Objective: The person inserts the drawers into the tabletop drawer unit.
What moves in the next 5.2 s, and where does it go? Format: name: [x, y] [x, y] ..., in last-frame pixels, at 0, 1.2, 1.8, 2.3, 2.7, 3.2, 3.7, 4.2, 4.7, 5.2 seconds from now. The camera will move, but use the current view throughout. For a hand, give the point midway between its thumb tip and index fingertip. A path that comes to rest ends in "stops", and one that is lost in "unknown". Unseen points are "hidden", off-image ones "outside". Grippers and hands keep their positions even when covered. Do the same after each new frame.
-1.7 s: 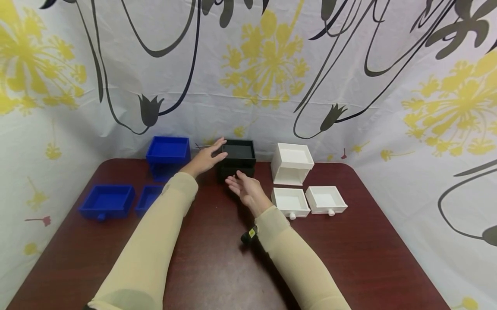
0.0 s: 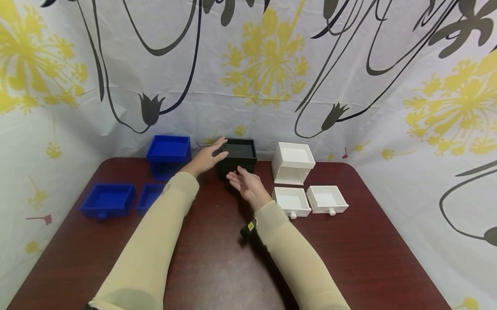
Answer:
white drawer with knob: [292, 201] [292, 201] [292, 201] [292, 201] [292, 201] [292, 201] [292, 201] [292, 200] [292, 197] [294, 185]
left hand: [232, 146] [233, 146] [248, 137] [295, 146] [295, 150] stops
right hand: [241, 168] [241, 168] [263, 199] [289, 225] [296, 227] [296, 222] [294, 217] [296, 216] [298, 211] [300, 199]

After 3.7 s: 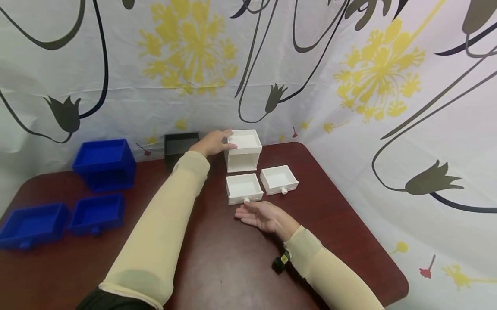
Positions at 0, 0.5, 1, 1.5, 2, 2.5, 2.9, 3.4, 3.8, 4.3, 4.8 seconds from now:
white drawer with knob: [244, 188] [244, 188] [244, 185] [244, 173] [248, 172] [247, 172] stops
right hand: [246, 205] [247, 203] [248, 198] [250, 186] [253, 183] [250, 180] stops

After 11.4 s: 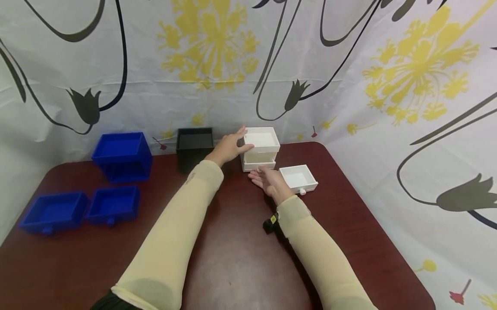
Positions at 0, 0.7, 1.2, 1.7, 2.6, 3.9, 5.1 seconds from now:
white drawer with knob: [259, 164] [257, 163] [257, 164] [247, 168] stops
white drawer with knob: [298, 178] [298, 178] [298, 178] [298, 178] [296, 179] [267, 169] [264, 166]
right hand: [261, 167] [261, 166] [261, 167] [276, 191] [303, 192] [274, 183] [267, 176]

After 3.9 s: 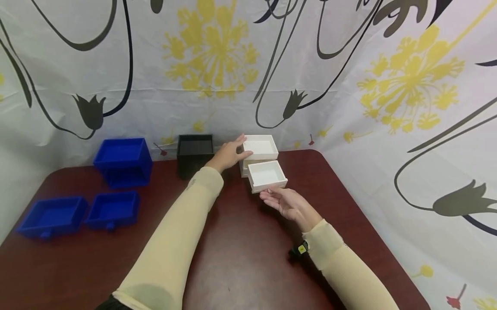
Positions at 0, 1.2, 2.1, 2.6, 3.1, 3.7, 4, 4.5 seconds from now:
white drawer with knob: [266, 175] [263, 171] [262, 169] [262, 168] [261, 166] stops
right hand: [273, 188] [266, 182] [264, 177] [264, 177] [264, 175] [263, 173] stops

